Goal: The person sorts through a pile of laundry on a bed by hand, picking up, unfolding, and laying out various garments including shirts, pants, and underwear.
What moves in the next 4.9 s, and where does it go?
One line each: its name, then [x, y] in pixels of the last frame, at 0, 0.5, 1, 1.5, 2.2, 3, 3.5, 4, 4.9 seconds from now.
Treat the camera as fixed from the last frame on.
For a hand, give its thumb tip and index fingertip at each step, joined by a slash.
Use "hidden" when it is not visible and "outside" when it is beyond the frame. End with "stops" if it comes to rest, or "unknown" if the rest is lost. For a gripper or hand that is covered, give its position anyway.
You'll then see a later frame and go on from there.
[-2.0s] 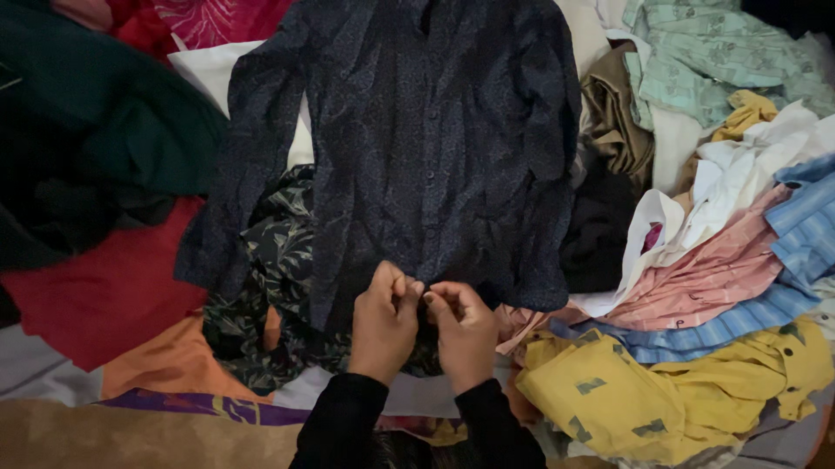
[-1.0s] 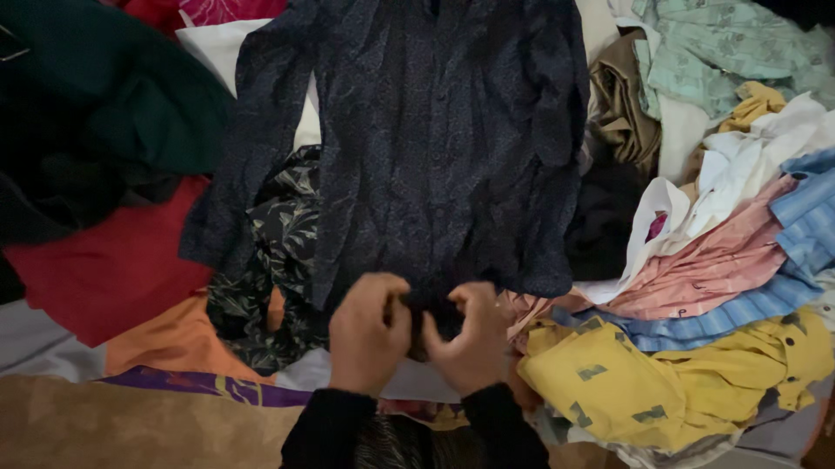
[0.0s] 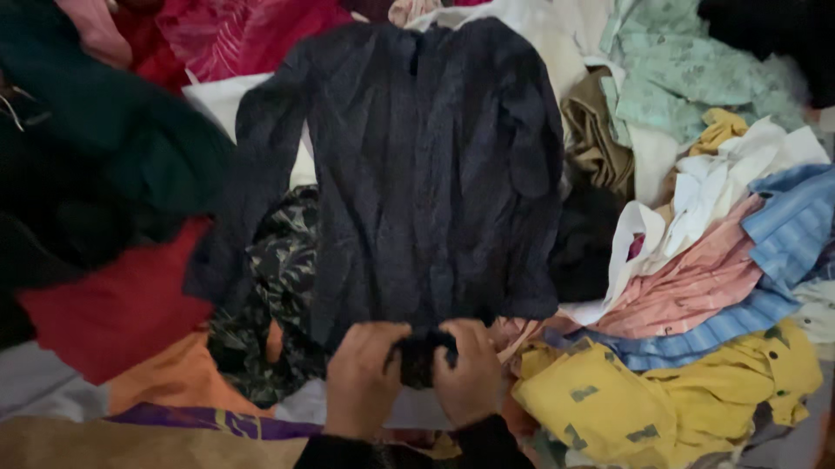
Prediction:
dark navy patterned shirt: [420, 182] [414, 157] [422, 141] [414, 141] [421, 154] [493, 178] [592, 323] [609, 355] hidden
left hand: [398, 345]/[396, 327] [402, 236]/[399, 224] [397, 50]/[380, 36] [376, 75]/[378, 66] [428, 53]/[391, 30] [481, 234]/[477, 211] [621, 194]/[610, 144] [480, 223]/[484, 173] unknown
right hand: [438, 349]/[444, 324] [423, 247]/[433, 208] [375, 219]/[424, 153] [377, 213]/[426, 155] [376, 215]/[427, 155] [531, 226]/[561, 226] [648, 240]/[667, 181] [790, 188]/[806, 144] unknown

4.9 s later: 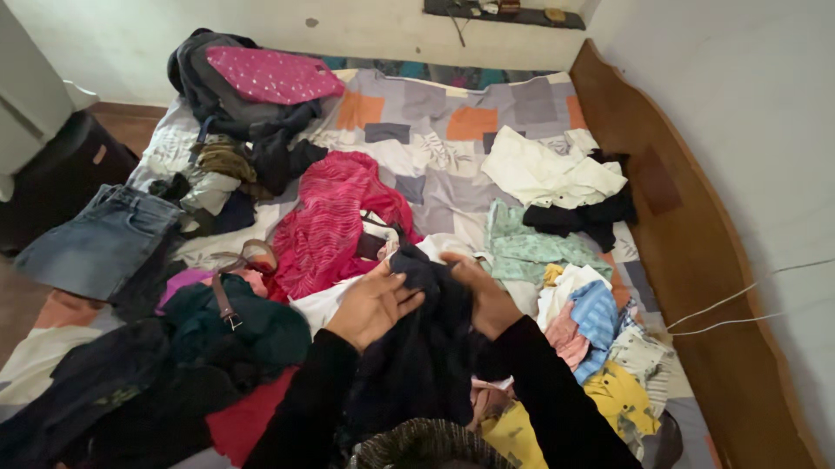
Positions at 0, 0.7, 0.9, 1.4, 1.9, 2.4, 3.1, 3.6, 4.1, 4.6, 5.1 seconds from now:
dark navy patterned shirt: [417, 341] [453, 296] [462, 294] [442, 292] [433, 273] [442, 278] [428, 259] [432, 264] [440, 271] [457, 179] [436, 306]
left hand: [399, 278]/[404, 268] [434, 238]/[436, 237] [443, 228]/[439, 220] [455, 232]/[460, 232] [419, 218]/[426, 220] [394, 221]/[400, 212] [377, 167]/[389, 178] [377, 178]/[373, 198] [376, 221]/[383, 211] [378, 196]/[387, 173] [365, 260]/[368, 255]
right hand: [458, 276]/[442, 262] [480, 246]/[473, 244] [501, 236]/[494, 232] [490, 271]/[479, 237] [510, 232]/[508, 225] [509, 236]/[514, 234] [498, 272]/[502, 243] [517, 232]/[527, 236] [518, 256]/[523, 247] [525, 214]/[540, 189] [507, 269]/[508, 269]

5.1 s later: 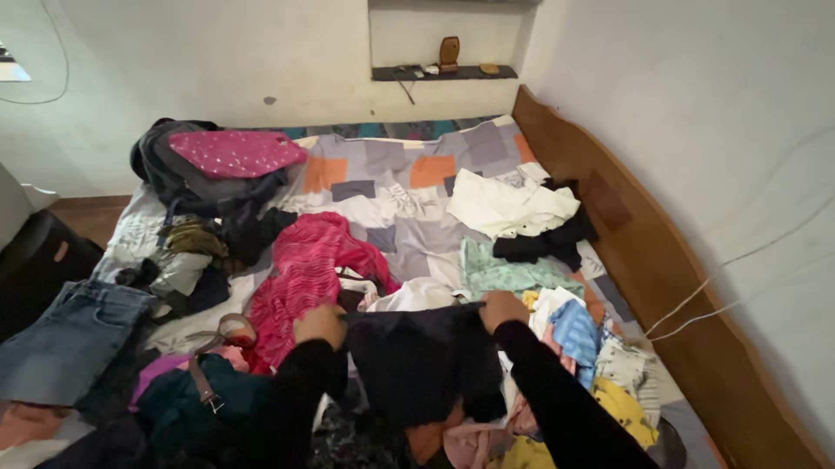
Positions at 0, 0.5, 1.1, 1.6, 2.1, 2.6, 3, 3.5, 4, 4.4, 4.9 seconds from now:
dark navy patterned shirt: [420, 358] [396, 237] [410, 327] [422, 281] [418, 270] [409, 263] [416, 380] [419, 388] [422, 375] [416, 365] [389, 355]
left hand: [342, 322]/[345, 316] [341, 278]/[343, 251] [332, 311]/[331, 309] [345, 248]/[346, 247] [363, 234]/[363, 226] [369, 246]/[372, 244] [394, 407]/[404, 403] [408, 436]/[416, 434] [393, 364]/[389, 375] [394, 376]/[374, 379] [369, 356]/[365, 360]
right hand: [484, 309]/[485, 308] [482, 266]/[475, 242] [481, 299]/[482, 297] [495, 239]/[491, 241] [481, 219]/[477, 221] [448, 239]/[443, 237] [444, 417]/[440, 409] [442, 430]/[436, 425] [454, 361]/[449, 367] [442, 373]/[455, 377] [411, 363]/[410, 361]

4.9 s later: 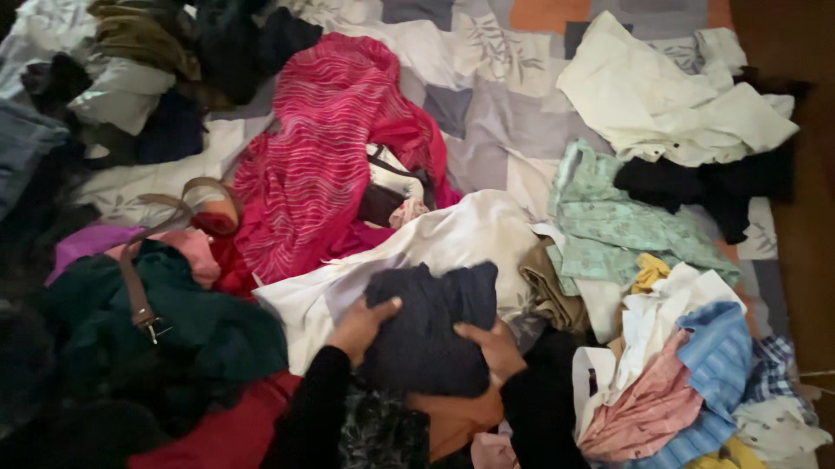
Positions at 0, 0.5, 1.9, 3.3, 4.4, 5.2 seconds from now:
dark navy patterned shirt: [428, 328] [346, 268] stops
black leaf-print shirt: [378, 427] [378, 427] outside [477, 441] [402, 403] outside
left hand: [393, 302]/[385, 297] [299, 307]/[258, 306] outside [405, 435]/[415, 409] [380, 324]/[370, 298] [407, 438]/[399, 428]
right hand: [456, 329]/[453, 318] [404, 316]/[428, 305] outside outside [444, 351]/[448, 321] [544, 451]/[523, 409]

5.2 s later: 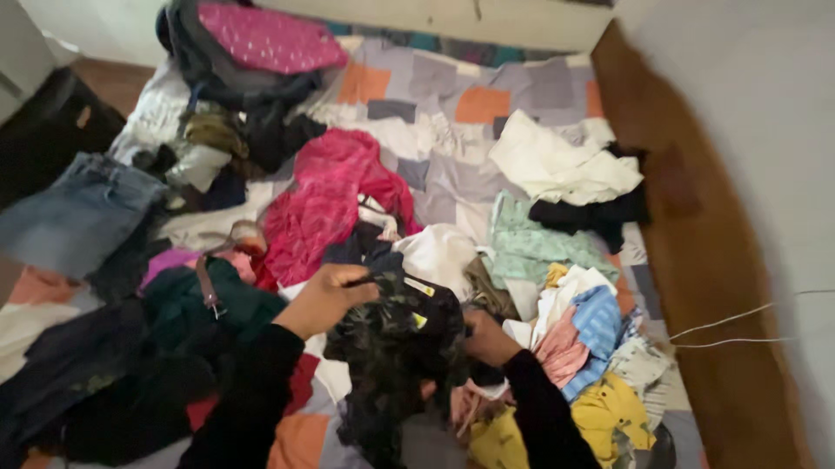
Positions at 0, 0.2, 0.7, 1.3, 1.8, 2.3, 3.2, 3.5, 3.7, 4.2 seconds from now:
black leaf-print shirt: [398, 345] [417, 326] [502, 261] [471, 344] [505, 297] [536, 266] [506, 262] [520, 209] [489, 284] [462, 319]
left hand: [376, 294]/[373, 296] [368, 259]/[367, 262] [447, 176]/[445, 170] [420, 314]/[424, 308] [453, 233]/[445, 218] [468, 177]/[468, 168] [503, 162]/[512, 152] [510, 155]/[524, 160] [483, 265]/[490, 265] [438, 375]/[440, 379]
right hand: [452, 345]/[441, 325] [499, 314]/[496, 301] [627, 213]/[619, 196] [573, 351]/[580, 340] [659, 283]/[665, 281] [676, 259]/[676, 265] [574, 176]/[555, 178] [566, 176]/[543, 171] [498, 283]/[491, 273] [444, 394]/[435, 384]

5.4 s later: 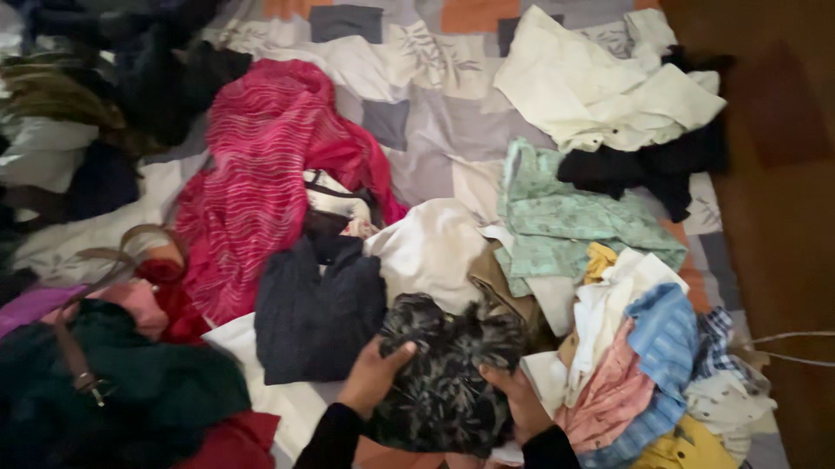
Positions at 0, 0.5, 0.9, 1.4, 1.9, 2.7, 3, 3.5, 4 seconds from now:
black leaf-print shirt: [444, 375] [320, 305] stops
left hand: [412, 346]/[409, 345] [272, 305]/[261, 294] [266, 314]/[225, 294] [296, 326]/[283, 297] [301, 318]/[288, 289] outside/[431, 428] [479, 463]/[460, 449] outside outside
right hand: [482, 368]/[479, 347] [344, 325]/[378, 301] [339, 334]/[370, 292] [308, 335]/[315, 303] [310, 327]/[317, 296] [496, 406]/[506, 385] [552, 419]/[558, 406] outside [685, 436]/[660, 425]

